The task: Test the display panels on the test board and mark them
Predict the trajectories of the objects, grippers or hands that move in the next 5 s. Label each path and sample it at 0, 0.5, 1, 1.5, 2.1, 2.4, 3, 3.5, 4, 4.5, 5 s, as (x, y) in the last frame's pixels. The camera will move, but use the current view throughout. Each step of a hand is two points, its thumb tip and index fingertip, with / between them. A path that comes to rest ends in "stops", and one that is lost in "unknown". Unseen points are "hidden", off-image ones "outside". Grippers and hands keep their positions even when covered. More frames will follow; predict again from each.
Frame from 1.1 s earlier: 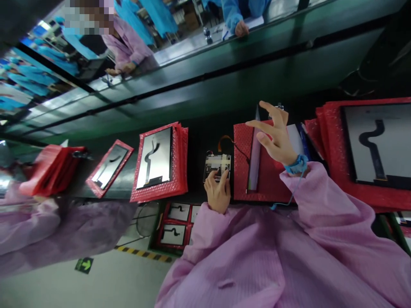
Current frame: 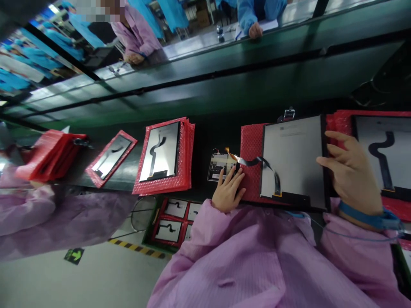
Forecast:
display panel with flex cable: (294, 163) (269, 162) (267, 163) (267, 163) (267, 163) (267, 163) (267, 163) (263, 162) (271, 159) (217, 149) (160, 153)
red bubble wrap sleeve: (254, 163) (254, 163) (254, 163) (254, 163) (254, 163) (254, 163) (254, 163) (262, 164) (272, 158) (216, 151) (161, 157)
left hand: (243, 188)/(245, 173) (244, 189)/(247, 179) (239, 142)/(239, 146) (238, 150)/(237, 157) (240, 152)/(238, 158) (240, 152)/(239, 158) (214, 149)/(208, 135) (265, 193)/(255, 166) (257, 184)/(227, 158) (195, 167)/(189, 158) (146, 162)/(142, 169)
right hand: (309, 155)/(320, 135) (289, 156)/(290, 140) (245, 151)/(242, 155) (246, 157)/(246, 158) (244, 156)/(245, 157) (244, 156)/(246, 158) (268, 131)/(268, 136) (288, 127)/(284, 126) (296, 118)/(304, 116) (284, 121)/(292, 111) (283, 124)/(289, 108)

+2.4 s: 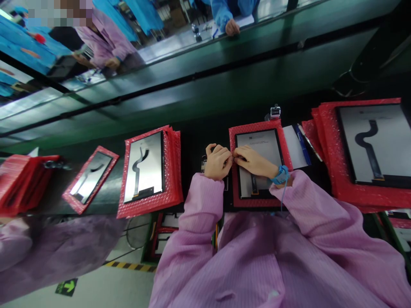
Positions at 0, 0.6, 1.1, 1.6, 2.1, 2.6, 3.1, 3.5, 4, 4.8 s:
display panel with flex cable: (259, 164) (259, 164) (256, 162) (262, 162) (203, 159) (143, 168) stops
red bubble wrap sleeve: (259, 167) (259, 167) (256, 165) (264, 160) (203, 161) (145, 173) (145, 177) stops
folded paper record form: (295, 147) (295, 147) (295, 147) (295, 147) (295, 147) (295, 147) (295, 147) (277, 153) (284, 154) (286, 155)
left hand: (230, 156)/(230, 163) (200, 159)/(192, 144) (261, 196)/(247, 170) (251, 189)/(217, 165) (182, 181)/(176, 170) (129, 180)/(126, 188) unknown
right hand: (235, 160)/(237, 162) (256, 131)/(256, 136) (276, 125)/(272, 123) (283, 116)/(290, 113) (271, 120)/(277, 108) (271, 122)/(275, 105) (268, 125)/(277, 105) (279, 131)/(290, 110) (268, 166)/(274, 152) (354, 190)/(348, 188)

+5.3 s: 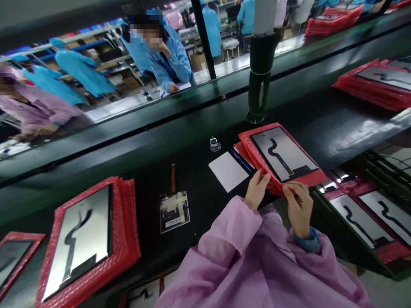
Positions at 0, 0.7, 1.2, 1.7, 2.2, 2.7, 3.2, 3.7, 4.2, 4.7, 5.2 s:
display panel with flex cable: (283, 154) (278, 162) (277, 153) stops
red bubble wrap sleeve: (283, 158) (278, 166) (277, 160) (275, 157) stops
folded paper record form: (229, 171) (229, 171) (228, 172) (219, 181) (208, 171) (201, 186) (201, 190) (200, 190) (197, 190) (197, 189) (203, 186)
left hand: (272, 172)/(270, 170) (267, 181)/(263, 175) (231, 190)/(227, 180) (225, 189)/(227, 190) (227, 197)/(210, 175) (167, 201)/(175, 200) (167, 208)/(173, 204) (164, 208)/(170, 204) (159, 208)/(166, 204) (149, 203)/(172, 193) unknown
right hand: (283, 187)/(279, 189) (296, 188)/(311, 180) (297, 169)/(311, 166) (233, 189)/(228, 183) (215, 177)/(216, 183) (225, 161)/(228, 165) (226, 166)/(231, 169) (225, 165)/(227, 164) (227, 169)/(227, 161) (228, 169)/(227, 161) (208, 203)/(207, 195)

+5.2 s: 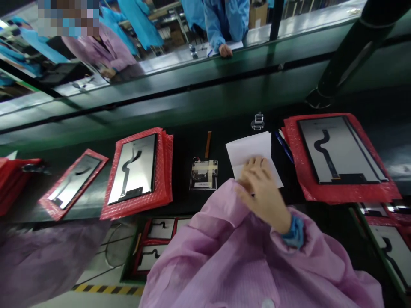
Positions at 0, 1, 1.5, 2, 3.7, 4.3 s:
folded paper record form: (241, 163) (252, 163) (252, 163) (252, 163) (245, 168) (243, 162)
white pen: (286, 144) (286, 144) (286, 144) (286, 144) (268, 136) (259, 150)
right hand: (244, 181)/(243, 172) (229, 211)/(227, 210) (242, 216)/(236, 222) (257, 171)/(255, 176) (267, 138)/(268, 138) (262, 142)/(256, 157)

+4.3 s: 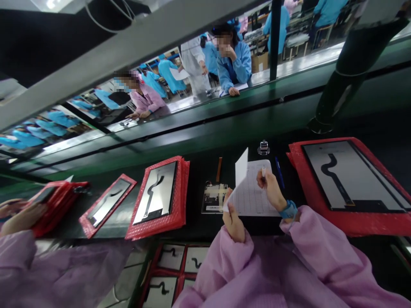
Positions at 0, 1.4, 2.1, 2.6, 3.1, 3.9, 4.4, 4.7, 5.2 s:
folded paper record form: (250, 187) (250, 188) (251, 187) (252, 187) (251, 186) (251, 186) (251, 186) (251, 186) (241, 187)
white pen: (264, 175) (255, 206) (263, 210) (276, 210) (276, 209) (273, 210) (276, 214) (273, 214) (279, 230)
left hand: (228, 202)/(228, 194) (236, 204)/(230, 192) (236, 204)/(230, 193) (237, 207)/(228, 195) (237, 205)/(230, 197) (237, 209)/(235, 198) (239, 211)/(234, 201) (239, 212)/(232, 198) (232, 213)/(231, 212)
right hand: (265, 168)/(262, 181) (245, 207)/(240, 192) (248, 199)/(247, 194) (254, 199)/(256, 199) (254, 199)/(261, 209) (253, 202)/(261, 211) (253, 197)/(255, 201) (253, 198)/(253, 200) (266, 206)/(262, 195)

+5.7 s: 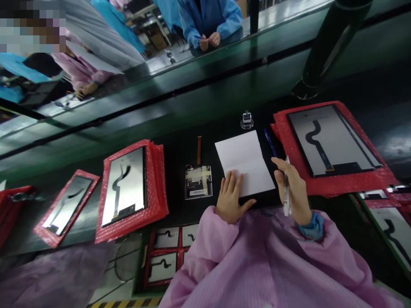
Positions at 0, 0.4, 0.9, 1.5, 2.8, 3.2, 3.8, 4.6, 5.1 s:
display panel with flex cable: (325, 140) (325, 140) (325, 140) (325, 140) (280, 158) (229, 165) (243, 163) stops
red bubble wrap sleeve: (325, 147) (325, 147) (325, 147) (325, 147) (273, 166) (225, 174) (240, 170) stops
folded paper record form: (245, 164) (243, 180) (240, 167) (243, 164) (243, 164) (251, 154) hidden hidden hidden
white pen: (286, 188) (271, 213) (258, 161) (253, 161) hidden (260, 149) (271, 144) (267, 146) (261, 148)
left hand: (254, 199)/(243, 174) (233, 210)/(242, 205) (239, 185)/(241, 175) (244, 183)/(243, 169) (250, 184)/(245, 177) (214, 194)/(211, 189) (230, 183)/(227, 177) (204, 150)/(197, 141) (196, 148)/(194, 140)
right hand: (275, 172)/(271, 159) (273, 203)/(257, 198) (253, 154)/(249, 146) (289, 154)/(293, 139) (319, 199)/(309, 187) (256, 159)/(254, 153) (274, 151)/(274, 146) (259, 141)/(260, 135) (277, 141)/(278, 141)

